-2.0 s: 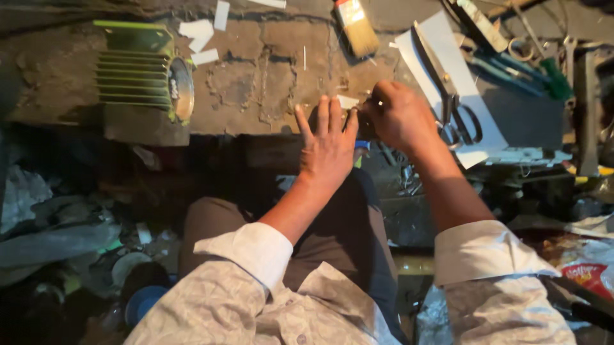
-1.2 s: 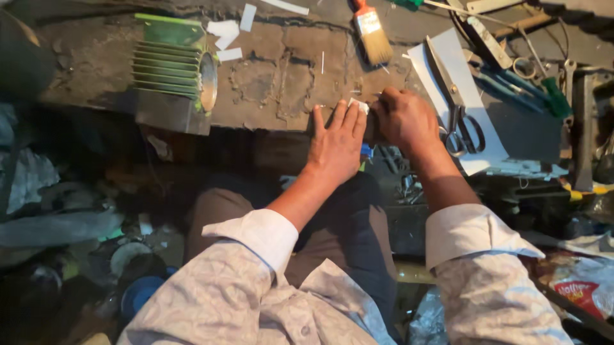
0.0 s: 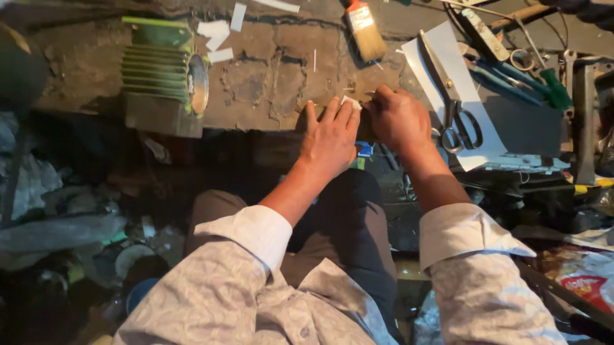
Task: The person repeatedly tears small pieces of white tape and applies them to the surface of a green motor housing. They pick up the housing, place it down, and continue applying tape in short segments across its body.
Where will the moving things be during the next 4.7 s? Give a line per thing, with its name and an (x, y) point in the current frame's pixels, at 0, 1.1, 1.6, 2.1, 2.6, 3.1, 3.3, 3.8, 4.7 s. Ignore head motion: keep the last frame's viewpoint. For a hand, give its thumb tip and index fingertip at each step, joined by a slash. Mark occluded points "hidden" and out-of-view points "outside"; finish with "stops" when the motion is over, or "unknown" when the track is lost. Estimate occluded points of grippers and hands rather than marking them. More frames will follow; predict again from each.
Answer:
steel combination wrench: (408, 117) (426, 110) (424, 111) (411, 119) (408, 118) (405, 120) (404, 122) (416, 116) (408, 108)
small white paper strip: (351, 103) (357, 103) (363, 104) (353, 101) (353, 101) (353, 101) (352, 100) (340, 134) (315, 204)
left hand: (352, 147)/(356, 106) (355, 95)/(348, 81) (363, 126)/(367, 103) (369, 148)/(363, 110) (361, 146)/(362, 110) (352, 145)/(353, 106) (351, 143)/(354, 105) (366, 107)/(364, 105) (308, 203)/(306, 205)
right hand: (365, 103)/(377, 101) (397, 83)/(400, 98) (393, 86)/(401, 98) (371, 103)/(382, 101) (369, 103)/(379, 102) (365, 109)/(376, 106) (364, 113)/(375, 112) (374, 98)/(383, 92) (324, 206)/(322, 199)

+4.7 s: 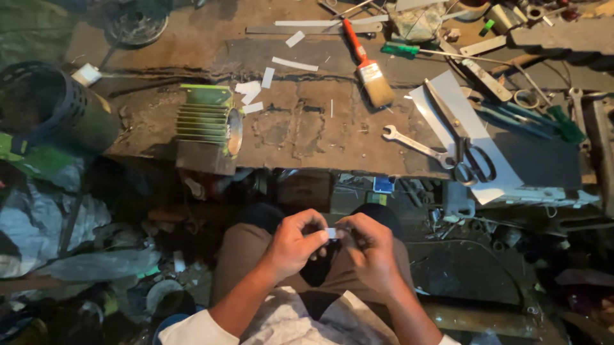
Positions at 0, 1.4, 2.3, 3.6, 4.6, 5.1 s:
left hand: (326, 233)/(324, 235) (218, 88)/(205, 77) stops
right hand: (341, 235)/(338, 228) (235, 129)/(234, 119) (234, 130)/(230, 116) (237, 125)/(236, 117) (235, 133)/(234, 124) (239, 122)/(245, 105)

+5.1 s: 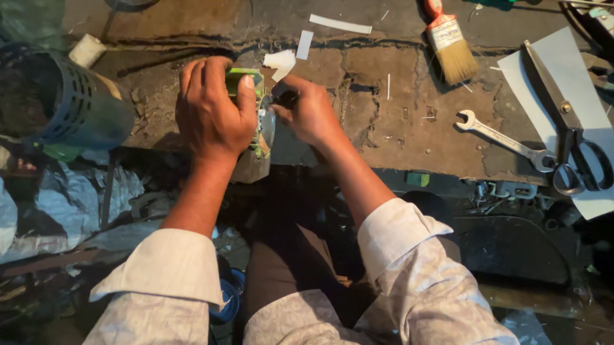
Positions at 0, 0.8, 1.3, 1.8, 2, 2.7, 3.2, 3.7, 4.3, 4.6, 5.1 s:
left hand: (249, 78)/(228, 64) (248, 79)/(229, 67) (249, 80)/(229, 68) (237, 77)/(216, 65) (212, 63)/(194, 69) (227, 82)/(217, 93) (227, 83)/(218, 95) (226, 83)/(217, 91) (227, 82)/(211, 97) (227, 83)/(212, 102) (223, 86)/(214, 100)

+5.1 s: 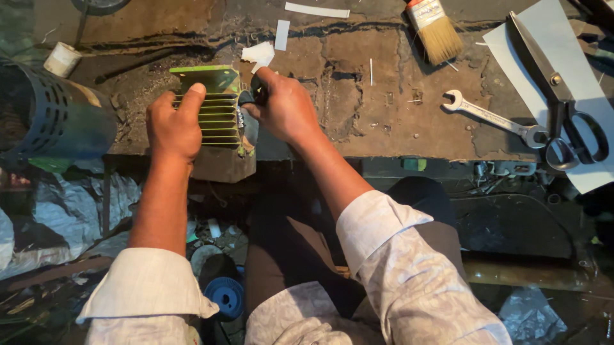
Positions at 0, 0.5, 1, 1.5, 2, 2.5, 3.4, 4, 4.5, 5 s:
small white paper strip: (262, 63) (262, 63) (262, 63) (262, 63) hidden hidden (330, 240) (344, 269) (350, 297) (351, 328)
left hand: (198, 84)/(192, 100) (199, 83)/(187, 102) (200, 83)/(190, 100) (197, 86)/(161, 85) (197, 88)/(161, 86) (195, 89)/(156, 86) (314, 272)/(320, 275) (329, 307)/(334, 305) outside/(332, 342) outside
right hand: (246, 109)/(257, 78) (250, 120)/(259, 87) (251, 123)/(258, 86) (297, 57)/(285, 44) (256, 66)/(262, 44) (278, 51)/(291, 47) (371, 284)/(381, 255) (352, 297)/(351, 289) (350, 326)/(352, 321) outside

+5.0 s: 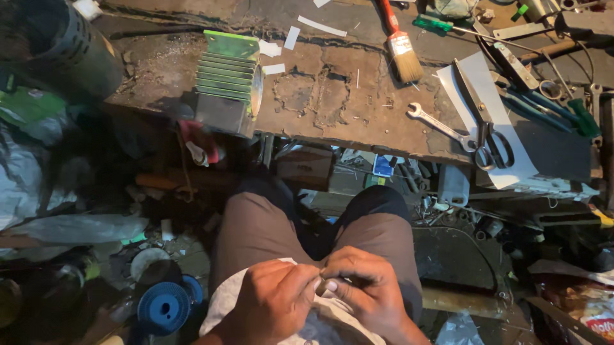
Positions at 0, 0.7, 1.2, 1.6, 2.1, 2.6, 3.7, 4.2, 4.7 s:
small white paper strip: (321, 280) (337, 314) (334, 320) (332, 325) (328, 330) (329, 319) hidden (332, 303) (316, 276)
left hand: (319, 283)/(314, 277) (326, 313)/(328, 300) (317, 324)/(311, 321) (322, 332)/(314, 317) (322, 338)/(316, 319) (326, 333)/(322, 311) (321, 315)/(318, 306) (325, 308)/(326, 302) (313, 284)/(319, 278)
right hand: (327, 286)/(327, 279) (344, 309)/(346, 300) (356, 344)/(354, 331) (331, 338)/(338, 314) (345, 333)/(351, 322) (338, 328)/(344, 312) (334, 316)/(343, 301) (339, 308)/(344, 300) (349, 285)/(352, 279)

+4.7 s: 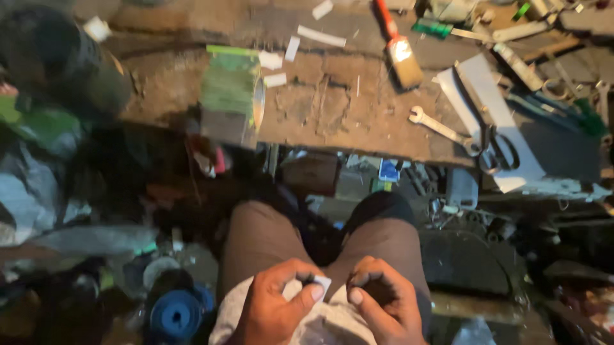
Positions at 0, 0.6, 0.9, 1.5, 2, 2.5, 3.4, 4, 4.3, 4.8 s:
small white paper strip: (321, 284) (329, 300) (330, 307) (339, 318) hidden hidden (341, 302) (336, 300) (333, 299) hidden
left hand: (317, 293)/(322, 287) (324, 305)/(321, 296) (323, 306)/(322, 299) (332, 329)/(331, 311) (330, 330)/(327, 326) (341, 335)/(329, 321) (335, 323)/(330, 305) (327, 308)/(322, 301) (326, 304)/(322, 300) (380, 185)/(381, 180)
right hand: (353, 292)/(356, 287) (337, 304)/(341, 297) (338, 311)/(338, 300) (343, 325)/(346, 316) (363, 336)/(367, 320) (352, 344)/(352, 318) (348, 313)/(349, 306) (341, 310)/(348, 301) (337, 302)/(341, 299) (409, 195)/(410, 176)

